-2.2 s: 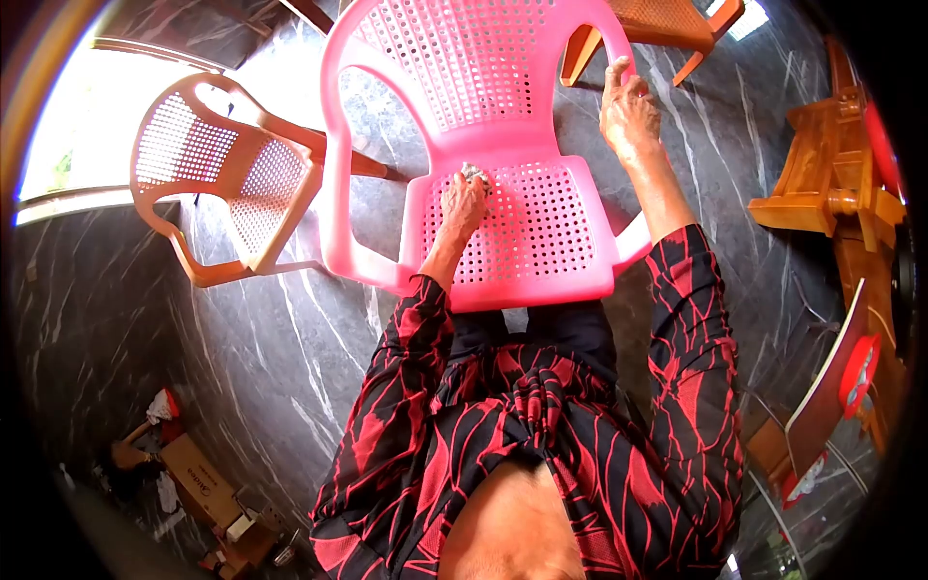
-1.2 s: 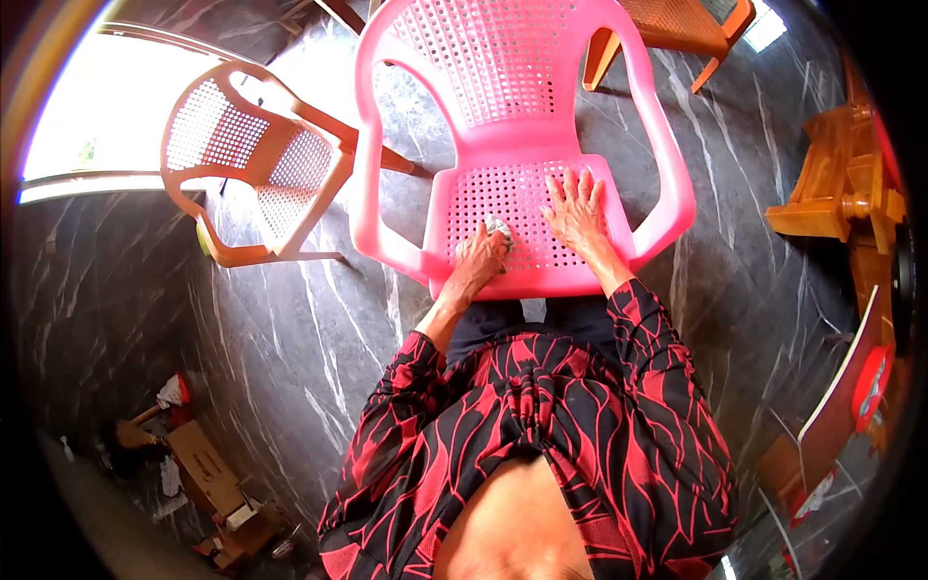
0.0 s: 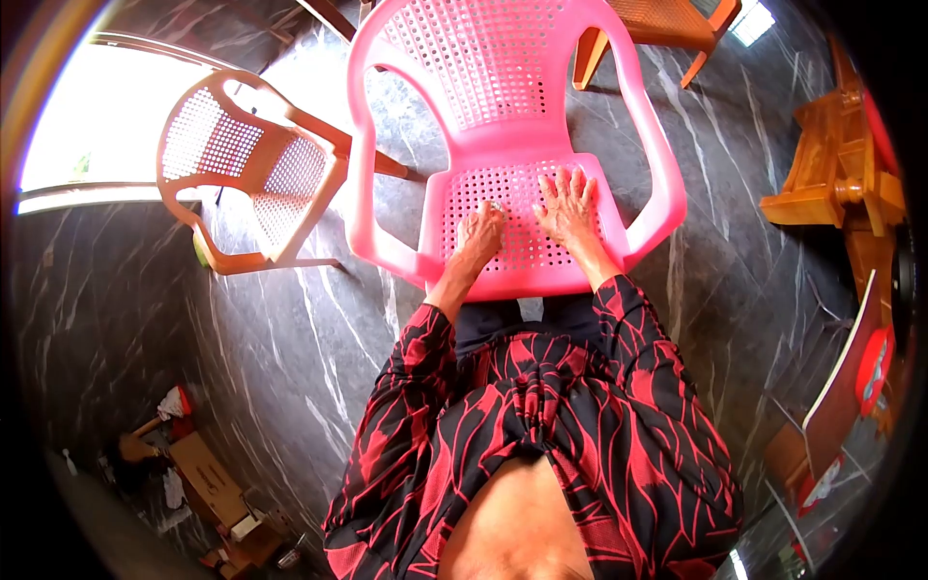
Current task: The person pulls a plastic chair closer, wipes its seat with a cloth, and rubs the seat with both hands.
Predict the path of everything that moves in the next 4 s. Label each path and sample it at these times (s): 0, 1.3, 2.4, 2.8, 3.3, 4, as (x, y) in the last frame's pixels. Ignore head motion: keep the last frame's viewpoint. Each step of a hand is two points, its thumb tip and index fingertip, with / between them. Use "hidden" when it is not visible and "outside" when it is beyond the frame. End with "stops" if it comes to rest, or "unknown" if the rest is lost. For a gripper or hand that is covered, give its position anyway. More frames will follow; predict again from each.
small crumpled patterned cloth: (492, 212) (480, 173) (491, 243) (494, 255) (476, 230) (482, 182)
left hand: (494, 229)/(495, 221) (487, 186)/(483, 177) (490, 257)/(489, 252) (494, 272)/(492, 265) (490, 237)/(490, 232) (489, 188)/(486, 178)

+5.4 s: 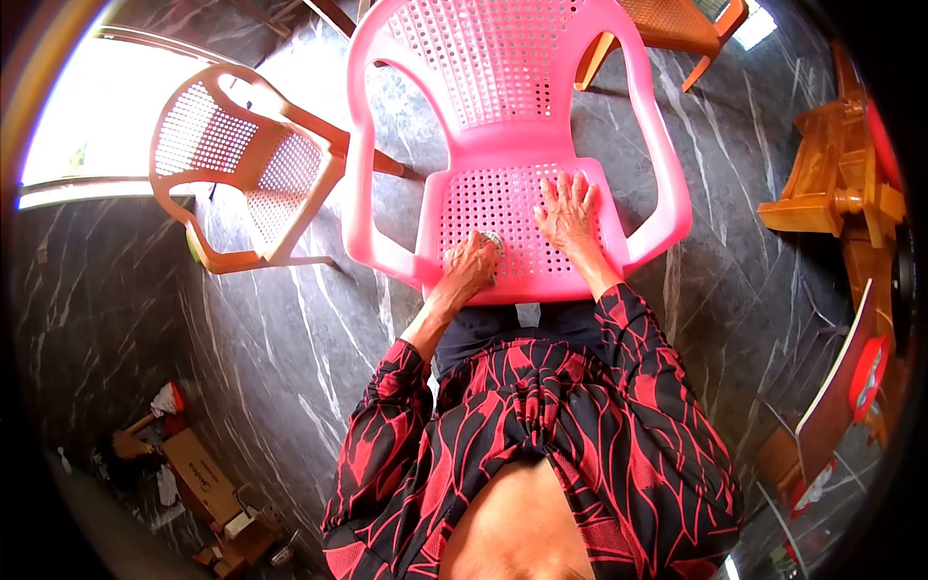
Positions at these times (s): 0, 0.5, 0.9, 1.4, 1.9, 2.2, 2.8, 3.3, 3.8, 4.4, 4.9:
small crumpled patterned cloth: (487, 242) (476, 211) (472, 185) (477, 184) (484, 227) (488, 248) (478, 237) (478, 207) (474, 185) (475, 207) (472, 247)
left hand: (494, 257)/(489, 253) (487, 217)/(485, 214) (485, 185)/(480, 178) (487, 195)/(486, 191) (488, 241)/(485, 240) (492, 263)/(488, 257) (494, 238)/(489, 234) (492, 202)/(483, 183) (492, 187)/(486, 173) (492, 207)/(493, 201) (492, 252)/(495, 242)

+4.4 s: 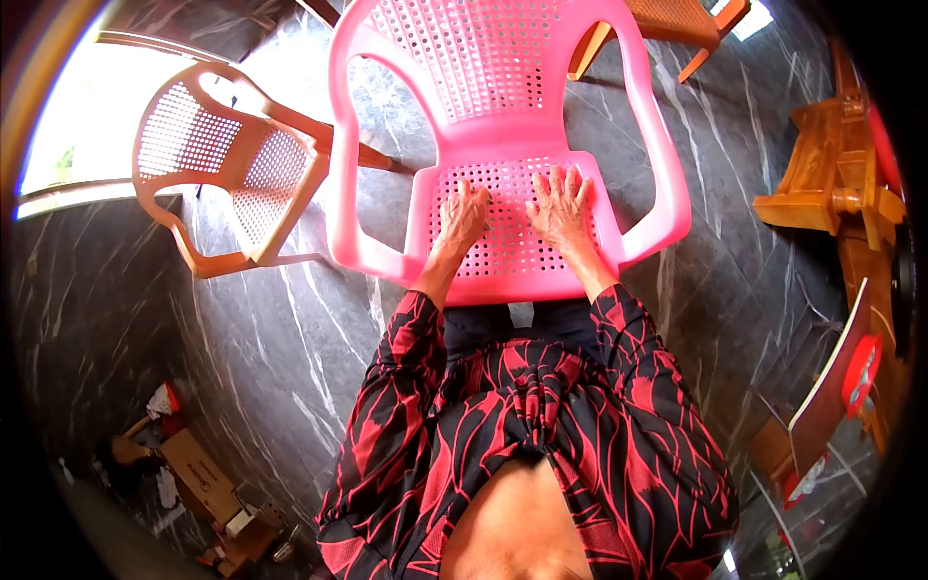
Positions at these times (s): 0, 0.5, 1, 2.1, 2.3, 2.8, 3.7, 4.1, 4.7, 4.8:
small crumpled patterned cloth: (465, 203) (463, 244) (465, 240) (458, 201) (456, 207) (452, 241) (454, 225) (455, 207) (454, 187) (454, 188)
left hand: (483, 203)/(484, 196) (484, 250)/(486, 239) (486, 238)/(484, 231) (476, 193)/(471, 190) (475, 205)/(471, 199) (473, 238)/(470, 236) (475, 218)/(469, 217) (475, 202)/(469, 197) (476, 183)/(466, 172) (477, 183)/(467, 172)

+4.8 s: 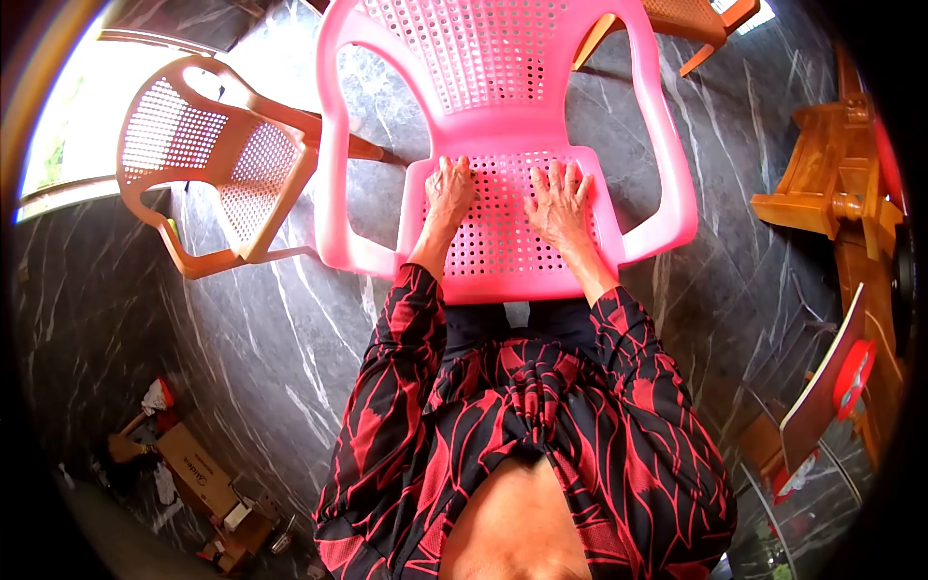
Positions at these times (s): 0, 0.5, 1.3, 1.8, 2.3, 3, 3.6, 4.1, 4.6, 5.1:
small crumpled patterned cloth: (450, 181) (445, 214) (448, 222) (448, 203) (448, 190) (441, 222) (439, 224) (438, 203) (442, 187) (441, 200)
left hand: (473, 177)/(462, 166) (467, 208)/(463, 208) (466, 220)/(465, 214) (469, 200)/(464, 192) (471, 192)/(463, 179) (462, 222)/(458, 216) (461, 220)/(457, 217) (459, 200)/(455, 195) (465, 186)/(455, 176) (460, 199)/(456, 189)

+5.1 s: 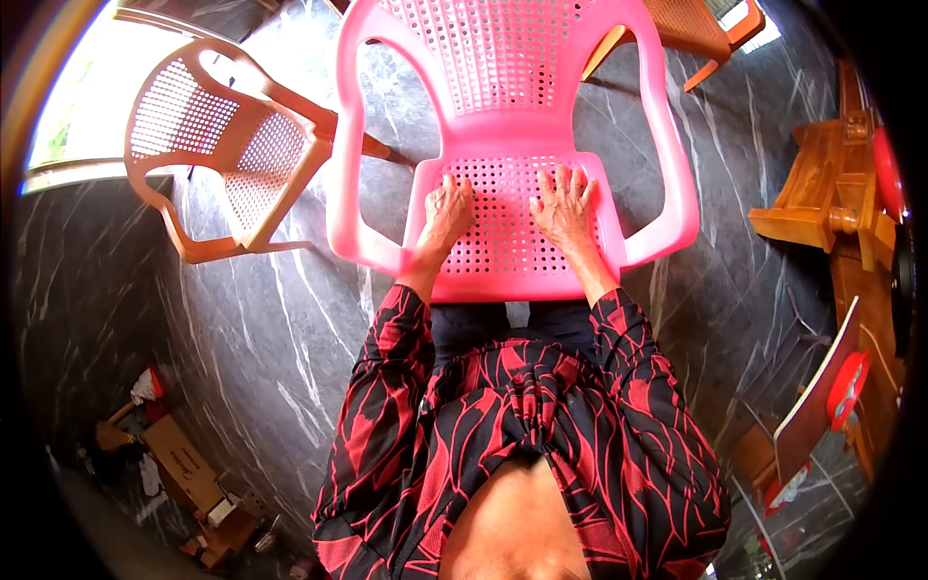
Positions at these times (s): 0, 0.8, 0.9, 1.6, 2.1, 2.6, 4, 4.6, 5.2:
small crumpled patterned cloth: (447, 199) (444, 225) (444, 224) (451, 188) (450, 203) (448, 234) (459, 205) (454, 231) (463, 206)
left hand: (466, 199)/(462, 189) (466, 229)/(463, 219) (467, 224)/(465, 217) (471, 188)/(467, 181) (469, 203)/(466, 193) (471, 234)/(469, 227) (483, 208)/(478, 197) (482, 230)/(479, 226) (492, 206)/(486, 198)

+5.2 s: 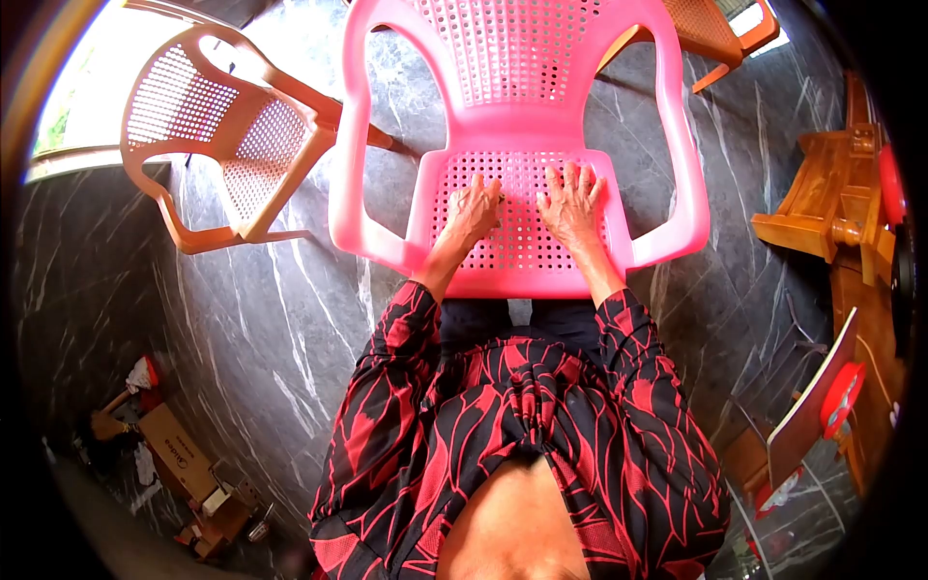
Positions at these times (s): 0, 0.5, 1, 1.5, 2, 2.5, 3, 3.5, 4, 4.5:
small crumpled patterned cloth: (468, 200) (471, 191) (460, 220) (457, 227) (472, 207) (474, 203) (469, 243) (486, 223) (496, 196) (489, 221)
left hand: (498, 201)/(492, 193) (499, 188)/(492, 184) (489, 222)/(486, 214) (488, 229)/(484, 221) (499, 204)/(495, 198) (504, 203)/(498, 197) (498, 242)/(491, 238) (508, 230)/(507, 217) (517, 194)/(517, 185) (516, 224)/(513, 215)

